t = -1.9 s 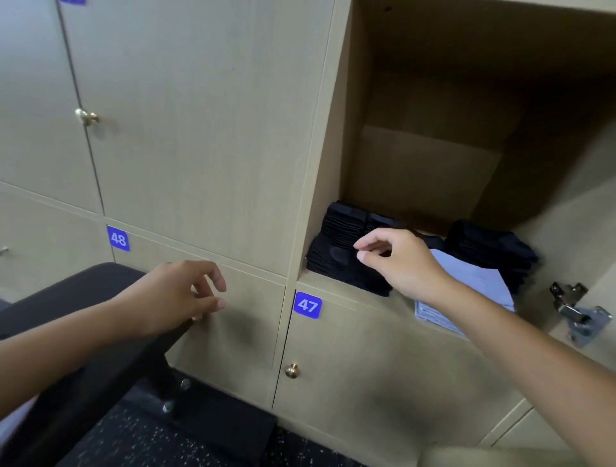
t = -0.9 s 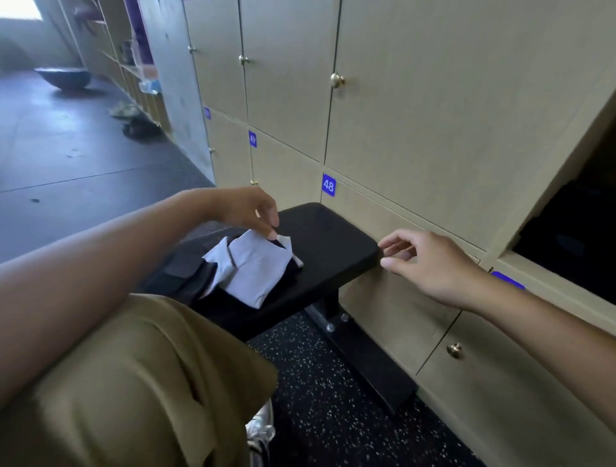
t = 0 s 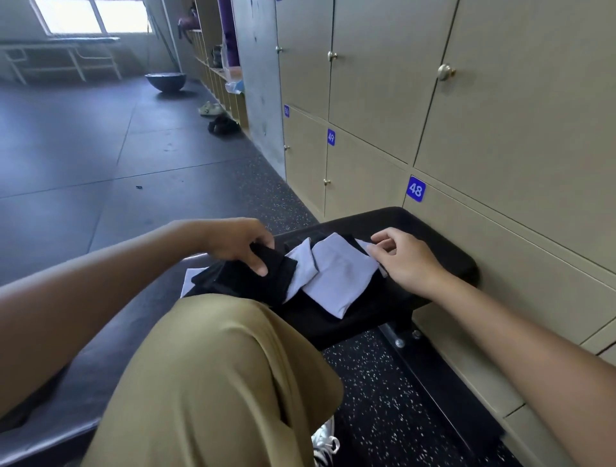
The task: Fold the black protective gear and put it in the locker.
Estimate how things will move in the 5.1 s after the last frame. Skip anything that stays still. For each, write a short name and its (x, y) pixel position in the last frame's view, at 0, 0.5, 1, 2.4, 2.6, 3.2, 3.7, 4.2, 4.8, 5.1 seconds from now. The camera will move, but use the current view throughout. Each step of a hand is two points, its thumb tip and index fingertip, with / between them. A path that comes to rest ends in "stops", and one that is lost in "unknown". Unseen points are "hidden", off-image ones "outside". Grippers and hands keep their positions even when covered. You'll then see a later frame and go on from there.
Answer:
black folded wrist wrap: hidden (298, 244) (300, 243) (579, 252) outside outside outside outside outside outside
black folded wrist wrap: (264, 273) (238, 281) (235, 279) (443, 236) (503, 262) outside outside outside outside outside
black folded wrist wrap: (248, 288) (225, 293) (221, 291) (429, 257) (495, 284) outside outside outside outside outside
left hand: (263, 274)/(264, 264) (232, 284)/(238, 271) (234, 280)/(233, 267) (448, 218)/(437, 231) (502, 234)/(497, 251) outside outside outside outside outside
right hand: (369, 243)/(372, 241) (329, 214)/(334, 214) (313, 235)/(332, 229) (584, 236)/(579, 224) outside outside outside outside outside outside

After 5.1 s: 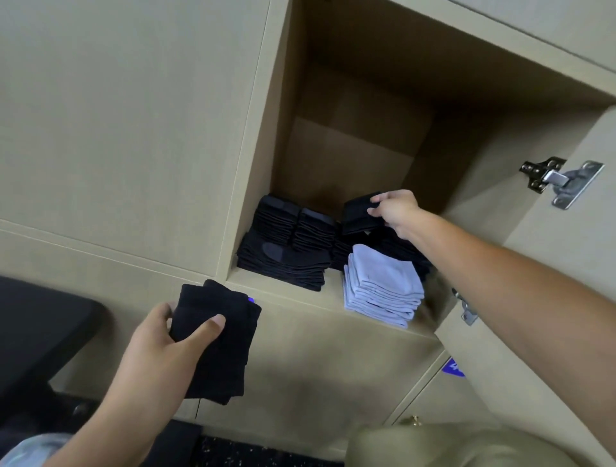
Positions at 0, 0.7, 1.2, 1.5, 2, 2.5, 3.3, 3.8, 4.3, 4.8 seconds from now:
black folded wrist wrap: (363, 214) (351, 220) (349, 227) (346, 232) stops
black folded wrist wrap: (218, 339) (223, 340) (223, 343) (223, 341) (226, 326) (261, 296) (265, 280) (247, 334) (203, 315) (279, 258)
black folded wrist wrap: (212, 364) (217, 361) (217, 366) (216, 366) (218, 352) (215, 322) (180, 326) (204, 351) (153, 336) (182, 337)
left hand: (222, 320)/(210, 324) (229, 321)/(217, 325) (226, 325)/(215, 329) (224, 320)/(212, 323) (212, 297)/(220, 299) (217, 272)/(220, 290) (168, 299)/(168, 299) (218, 315)/(219, 321) (166, 304)/(164, 308) (171, 307)/(177, 312)
right hand: (369, 213)/(369, 204) (364, 221)/(365, 212) (364, 220)/(368, 215) (338, 213)/(333, 210) (235, 301)/(242, 303) (267, 277)/(273, 284) (277, 263)/(272, 251) (226, 311)/(228, 271) (222, 320)/(236, 284) (300, 257)/(288, 243)

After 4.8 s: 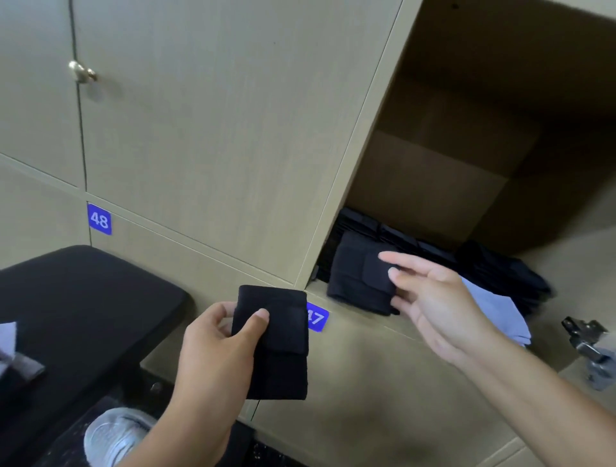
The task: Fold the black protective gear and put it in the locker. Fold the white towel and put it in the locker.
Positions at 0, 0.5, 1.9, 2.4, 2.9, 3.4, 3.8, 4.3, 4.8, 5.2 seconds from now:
black folded wrist wrap: (364, 273) (379, 206) (361, 218) stops
black folded wrist wrap: (271, 342) (277, 348) (275, 352) (300, 322) (386, 275) (417, 222) (404, 226) (400, 230) (406, 235) (406, 235)
left hand: (264, 309)/(268, 315) (272, 317)/(278, 322) (269, 320)/(273, 326) (267, 322)/(265, 331) (295, 347)/(281, 351) (301, 341)/(282, 345) (307, 341)/(286, 343) (309, 347)/(287, 344) (307, 351)/(282, 351) (298, 346)/(274, 351)
right hand: (389, 275)/(377, 259) (389, 214)/(388, 197) (302, 316)/(311, 296) (321, 311)/(319, 297) (399, 268)/(409, 254) (436, 219)/(431, 208) (419, 225)/(416, 214) (413, 230)/(417, 227) (427, 236)/(424, 232) (383, 286)/(378, 281)

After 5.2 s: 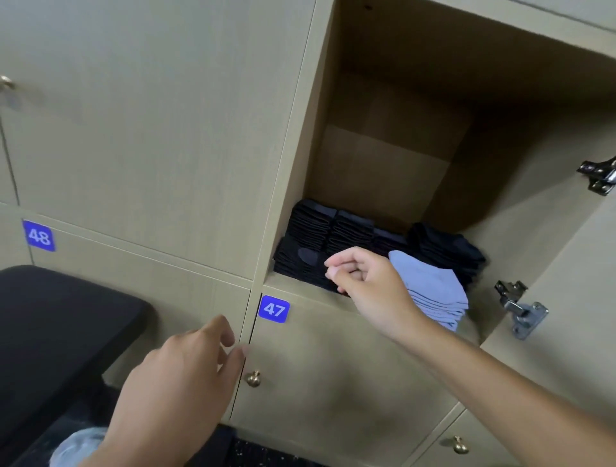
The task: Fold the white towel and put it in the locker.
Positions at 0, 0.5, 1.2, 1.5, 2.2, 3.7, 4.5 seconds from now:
white towel: hidden outside outside outside (168, 306) (319, 332) (365, 271)
left hand: (250, 337)/(228, 345) (179, 328)/(158, 343) outside outside (143, 205)/(135, 199) (296, 273)/(298, 288) (337, 220)/(333, 227)
right hand: (331, 271)/(326, 267) (244, 331)/(236, 326) (168, 368)/(164, 359) (177, 364)/(172, 357) (195, 377)/(192, 325) (325, 272)/(318, 287) (369, 283)/(384, 246)

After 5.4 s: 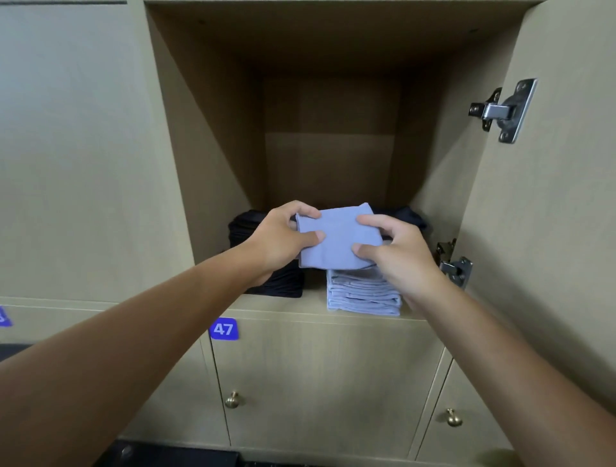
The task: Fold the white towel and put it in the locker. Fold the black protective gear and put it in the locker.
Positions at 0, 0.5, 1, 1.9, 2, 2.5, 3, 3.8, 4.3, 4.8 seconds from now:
white towel: (339, 237) (363, 247) (361, 259) stops
black protective sleeve: outside outside outside outside outside outside outside outside (43, 431) (186, 409)
left hand: (322, 236)/(320, 220) (350, 240)/(343, 230) (346, 248)/(340, 243) (234, 302)/(236, 311) (202, 321)/(202, 332) (123, 370)/(118, 376) outside outside outside/(5, 414) (102, 376)/(169, 375)
right hand: (353, 245)/(357, 215) (382, 247)/(386, 227) (371, 258)/(387, 246) (306, 265)/(310, 258) (287, 275)/(290, 265) (194, 347)/(191, 325) (164, 377)/(157, 352) (230, 364)/(225, 346) (168, 369)/(174, 333) (212, 387)/(235, 346)

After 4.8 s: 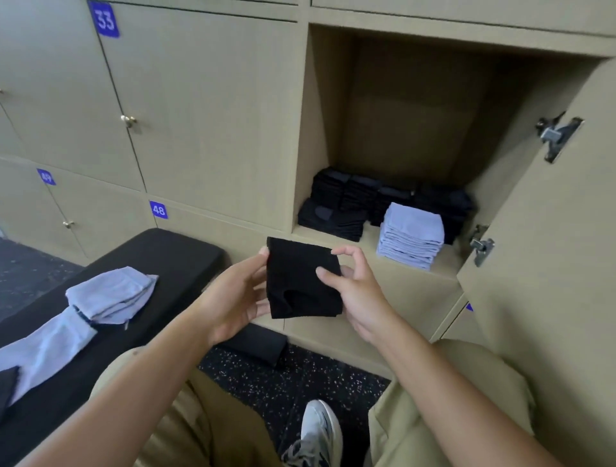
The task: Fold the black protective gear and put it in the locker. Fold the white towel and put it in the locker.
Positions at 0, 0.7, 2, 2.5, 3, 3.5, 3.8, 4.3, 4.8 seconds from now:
black protective sleeve: (303, 278) (332, 270) (411, 180) (444, 173) (448, 187) stops
left hand: (272, 252)/(294, 262) (312, 245)/(318, 244) (395, 163)/(389, 155) (430, 169)/(431, 159) (432, 185)/(431, 178) (431, 181)/(428, 175) (410, 179)/(408, 177) (333, 217)/(332, 216) (247, 293)/(249, 291)
right hand: (317, 272)/(329, 256) (363, 252)/(365, 247) (429, 187)/(434, 181) (469, 174)/(468, 166) (466, 192)/(468, 186) (447, 186)/(456, 184) (439, 185)/(440, 181) (381, 201)/(378, 194) (300, 261)/(294, 250)

